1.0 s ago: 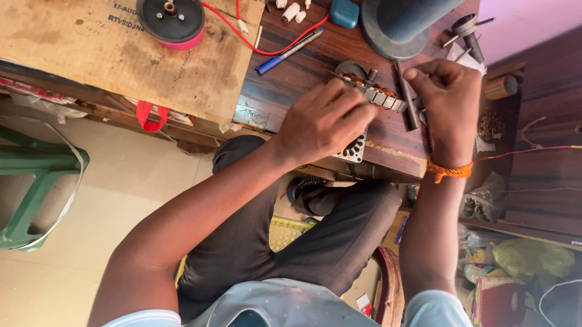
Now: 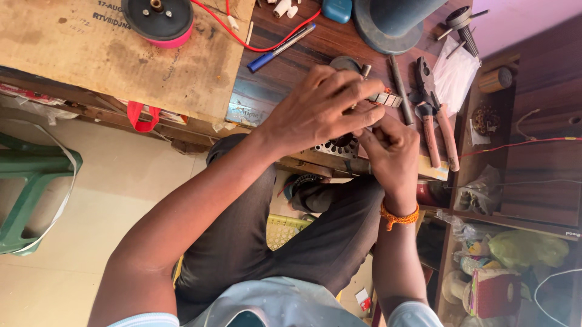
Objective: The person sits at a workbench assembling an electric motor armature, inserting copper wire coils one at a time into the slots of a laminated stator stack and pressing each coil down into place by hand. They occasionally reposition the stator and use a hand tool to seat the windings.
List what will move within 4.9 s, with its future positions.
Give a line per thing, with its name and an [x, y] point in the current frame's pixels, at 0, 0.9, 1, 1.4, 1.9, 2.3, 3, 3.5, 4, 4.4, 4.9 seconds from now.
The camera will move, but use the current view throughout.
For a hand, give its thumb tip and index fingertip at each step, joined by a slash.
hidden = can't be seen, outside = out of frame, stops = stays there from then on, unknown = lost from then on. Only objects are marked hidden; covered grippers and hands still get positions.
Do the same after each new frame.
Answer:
round laminated stator with copper windings: [375, 94] [362, 87] [363, 87] [372, 93] [372, 92] [369, 95] [372, 93] [360, 83] [368, 86] [373, 90] [373, 92]
thin copper winding wire: [362, 130] [381, 59] [392, 58] [422, 83] [411, 86] [389, 115] [363, 137] [380, 77] [402, 67] [410, 97] [358, 129]
left hand: [359, 125]/[380, 108] [357, 109]/[344, 106] [359, 107]/[347, 108] [360, 101]/[402, 77] [349, 95]/[380, 79] [346, 104]/[375, 85] [356, 122]/[358, 116] [356, 105]/[343, 103] [358, 102]/[393, 95] [356, 100]/[395, 49] [360, 113]/[393, 105]
right hand: [357, 127]/[364, 128] [391, 58]/[395, 59] [403, 55]/[404, 56] [432, 83]/[430, 83] [420, 80]/[422, 82] [393, 120]/[398, 115] [372, 146]/[374, 139] [389, 74]/[393, 70] [409, 65]/[409, 68] [421, 96]/[423, 94] [363, 129]/[368, 128]

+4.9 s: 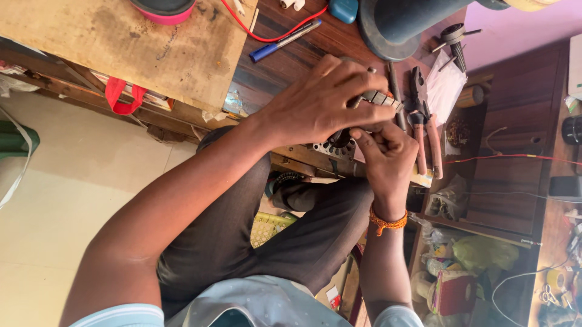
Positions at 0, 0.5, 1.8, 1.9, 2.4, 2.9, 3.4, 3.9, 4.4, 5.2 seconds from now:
thin copper winding wire: [351, 130] [388, 121] [382, 121] [365, 121] [376, 129] [380, 71] [385, 64] [404, 74] [412, 120] [368, 133]
left hand: [355, 115]/[390, 110] [363, 109]/[357, 106] [368, 105]/[392, 78] [359, 103]/[390, 81] [361, 111]/[361, 105] [360, 105]/[352, 100] [359, 107]/[351, 101] [367, 102]/[411, 97] [360, 94]/[387, 79] [362, 114]/[363, 107]
right hand: [354, 130]/[360, 130] [396, 127]/[399, 121] [387, 122]/[391, 122] [370, 124]/[374, 121] [379, 137]/[385, 125] [389, 68]/[391, 67] [388, 60]/[393, 66] [410, 75]/[409, 78] [422, 121]/[425, 118] [377, 143]/[376, 131]

